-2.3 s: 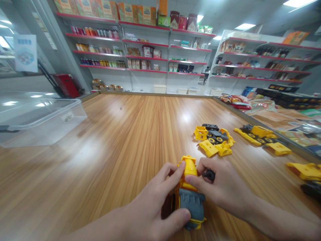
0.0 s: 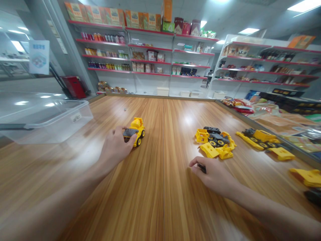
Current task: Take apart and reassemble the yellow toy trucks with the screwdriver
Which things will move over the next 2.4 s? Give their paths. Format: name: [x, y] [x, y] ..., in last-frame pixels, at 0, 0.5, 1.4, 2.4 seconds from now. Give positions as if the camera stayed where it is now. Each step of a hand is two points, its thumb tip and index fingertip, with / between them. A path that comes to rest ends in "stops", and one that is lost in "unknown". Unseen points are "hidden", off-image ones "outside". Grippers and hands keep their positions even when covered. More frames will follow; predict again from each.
black screwdriver: [202, 167] [203, 166] [222, 126] [213, 142]
black toy truck chassis: [212, 130] [212, 130] [214, 131] [209, 142]
black wheel with yellow hub: [213, 144] [213, 144] hidden [205, 156]
black wheel with yellow hub: [221, 143] [221, 143] [224, 144] [215, 157]
yellow toy truck cab: [202, 136] [202, 136] [205, 137] [192, 144]
yellow toy truck body piece: [225, 153] [225, 153] [224, 153] [215, 168]
yellow toy digger arm: [229, 140] [229, 140] [234, 146] [227, 166]
left hand: [135, 135]/[128, 129] [131, 133]/[122, 128] [231, 172]/[222, 137] [212, 175]/[207, 149]
right hand: [194, 167]/[191, 169] [198, 167]/[191, 165] [215, 130]/[215, 126] [205, 145]/[205, 140]

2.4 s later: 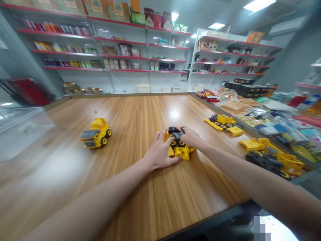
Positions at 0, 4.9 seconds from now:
black screwdriver: [183, 131] [199, 122]
black wheel with yellow hub: [174, 143] [165, 148]
black wheel with yellow hub: [182, 143] [175, 149]
yellow toy truck cab: [162, 135] [154, 139]
yellow toy truck body piece: [182, 153] [173, 162]
left hand: [180, 159]/[176, 138] [145, 167]/[146, 148]
right hand: [176, 134]/[177, 130] [192, 127]/[200, 124]

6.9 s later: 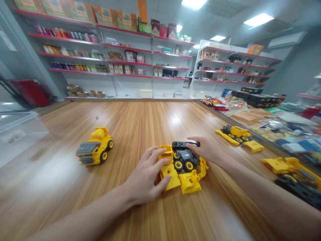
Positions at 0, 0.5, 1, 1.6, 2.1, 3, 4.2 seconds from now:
black screwdriver: [195, 144] [195, 142] [189, 168] [184, 169] [184, 168] [191, 175] [188, 178]
black toy truck chassis: [182, 145] [184, 143] [163, 173] [161, 190] [159, 186] [168, 195] [162, 204]
black wheel with yellow hub: [178, 165] [178, 165] [178, 165] [175, 167] [175, 167] [173, 170] [169, 180]
left hand: [168, 176]/[172, 163] [167, 176]/[170, 158] [159, 166]/[157, 161] [164, 176]/[170, 173] [157, 174]/[161, 166] [166, 184]/[174, 171] [169, 180]/[174, 180]
right hand: [189, 142]/[188, 139] [188, 143]/[192, 145] [173, 181]/[178, 171] [180, 171]/[178, 168] [179, 172]/[181, 169] [177, 180]/[175, 173] [183, 180]/[180, 181]

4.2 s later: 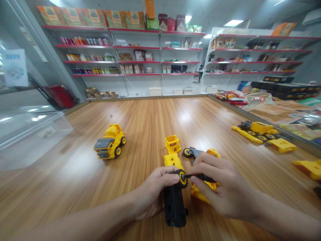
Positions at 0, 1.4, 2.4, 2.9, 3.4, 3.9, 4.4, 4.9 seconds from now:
black screwdriver: [202, 177] [199, 182] [200, 184] [199, 184] [203, 185] [205, 186] [212, 162] [211, 169]
black toy truck chassis: [174, 202] [175, 201] [174, 202] [174, 202] [174, 202] [174, 201] [178, 168] [171, 164]
left hand: [181, 178]/[186, 178] [185, 185]/[185, 185] [186, 186]/[186, 185] [186, 186]/[186, 186] [186, 186]/[185, 186] [187, 190]/[186, 185] [169, 166]/[172, 156] [171, 168]/[176, 157]
right hand: [196, 179]/[193, 180] [193, 184]/[193, 187] [194, 187]/[193, 188] [194, 186]/[196, 191] [191, 184]/[197, 195] [190, 184]/[199, 199] [207, 165]/[204, 166] [204, 169]/[203, 172]

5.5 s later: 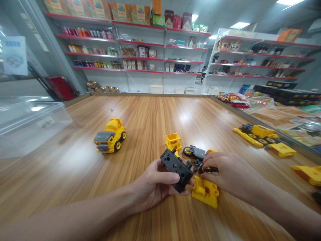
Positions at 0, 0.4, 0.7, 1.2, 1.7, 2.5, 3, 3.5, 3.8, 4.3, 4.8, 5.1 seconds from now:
black screwdriver: [210, 169] [212, 164] [215, 165] [214, 172] [215, 174] [208, 178] [208, 182] [206, 181] [207, 183] [207, 183] [209, 187] [210, 187]
black toy truck chassis: [176, 170] [178, 175] [178, 177] [176, 176] [173, 177] [173, 172] stops
black wheel with yellow hub: [200, 168] [197, 165] [193, 167] [191, 173] [190, 179] [189, 181] stops
left hand: [180, 179]/[187, 167] [186, 191]/[190, 174] [187, 194]/[194, 174] [182, 184]/[189, 164] [182, 184]/[186, 164] [185, 182]/[181, 162] [187, 187]/[183, 162] [185, 183]/[182, 161] [189, 187]/[184, 161] stops
right hand: [205, 172]/[204, 174] [202, 167]/[202, 168] [199, 167]/[195, 166] [193, 180]/[191, 166] [204, 177]/[200, 181] [202, 180]/[196, 181] [200, 183]/[197, 187] [200, 183]/[196, 186] [201, 186]/[197, 187] [200, 184]/[197, 187] [199, 186]/[203, 194] [197, 185]/[201, 194]

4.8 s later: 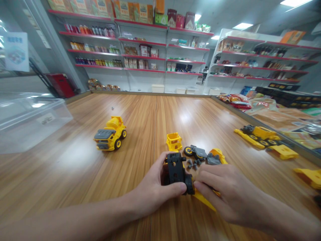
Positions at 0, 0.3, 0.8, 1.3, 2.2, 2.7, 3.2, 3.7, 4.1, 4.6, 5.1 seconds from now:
black screwdriver: [211, 188] [211, 188] [209, 187] [215, 172] [209, 163] [215, 162] [212, 173] [208, 181] [205, 177] [203, 178] [202, 182]
black toy truck chassis: [176, 173] [175, 172] [175, 172] [174, 171] [179, 185] [176, 182] [176, 189] [170, 190] [169, 195] [172, 196] [173, 197]
black wheel with yellow hub: hidden hidden hidden hidden hidden [167, 198] [167, 204] [160, 202] [159, 206] [161, 208] [161, 210]
black wheel with yellow hub: [190, 184] [190, 183] [188, 183] [188, 182] [194, 198] [191, 191] [192, 200] [185, 202] [185, 212] [187, 210] [187, 212]
black wheel with yellow hub: hidden hidden hidden hidden [199, 158] [196, 156] [188, 167] [183, 170] [184, 177] stops
left hand: [190, 188]/[185, 161] [190, 186]/[185, 160] [189, 187]/[184, 161] [188, 184]/[182, 160] [184, 175]/[183, 171] [181, 170]/[180, 166] [181, 176]/[185, 168] [183, 172]/[189, 170] [186, 181]/[191, 176] [189, 183]/[190, 177] [192, 188]/[191, 177]
right hand: [200, 187]/[203, 195] [198, 185]/[202, 194] [199, 186]/[197, 194] [206, 172]/[203, 176] [205, 162]/[202, 164] [201, 163]/[195, 157] [196, 173]/[190, 167] [194, 181]/[186, 172] [200, 179]/[194, 180] [199, 181]/[192, 180] [198, 184]/[193, 185]

